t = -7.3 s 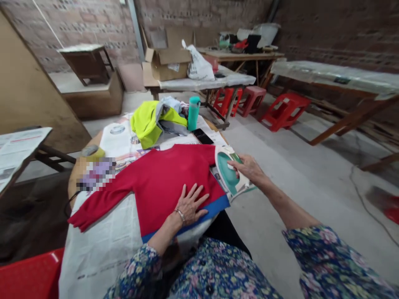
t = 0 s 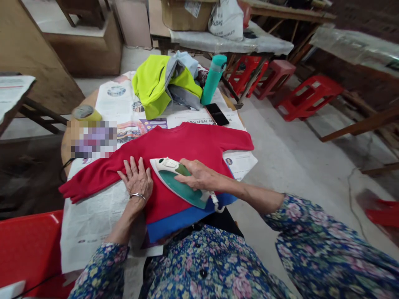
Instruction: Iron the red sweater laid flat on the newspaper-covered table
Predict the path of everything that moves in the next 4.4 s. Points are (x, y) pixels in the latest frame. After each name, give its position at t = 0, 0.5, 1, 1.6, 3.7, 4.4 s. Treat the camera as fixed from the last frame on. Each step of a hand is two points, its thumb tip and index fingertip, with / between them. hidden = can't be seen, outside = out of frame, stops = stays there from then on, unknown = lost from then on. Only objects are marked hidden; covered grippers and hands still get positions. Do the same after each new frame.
white and teal iron: (181, 181) (209, 173) (190, 145) (210, 141) (193, 193) (190, 179)
left hand: (146, 169)/(141, 158) (146, 169)/(141, 158) (143, 167)/(139, 157) (143, 165)/(138, 154) (177, 134)/(171, 133) unknown
right hand: (173, 179)/(176, 174) (206, 165)/(203, 152) (184, 143)/(175, 134) (205, 131)/(203, 125) (195, 210)/(177, 191) (188, 197)/(173, 181)

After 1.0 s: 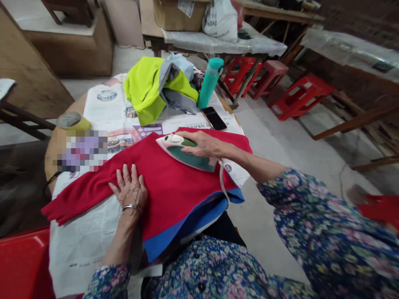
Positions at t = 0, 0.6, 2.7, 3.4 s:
white and teal iron: (187, 151) (208, 146) (192, 204) (188, 189)
left hand: (138, 175)/(133, 164) (138, 174)/(132, 161) (173, 138)/(167, 138) unknown
right hand: (181, 150)/(171, 140) (202, 136)/(200, 129) (195, 223)/(175, 203) (187, 209)/(170, 192)

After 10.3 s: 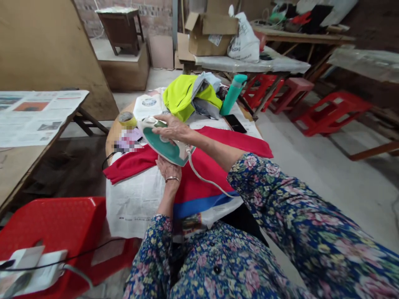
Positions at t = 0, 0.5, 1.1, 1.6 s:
white and teal iron: (163, 140) (183, 141) (218, 135) (203, 162)
right hand: (150, 132)/(147, 123) (174, 131)/(172, 130) (212, 121)/(210, 121) (197, 153)/(193, 143)

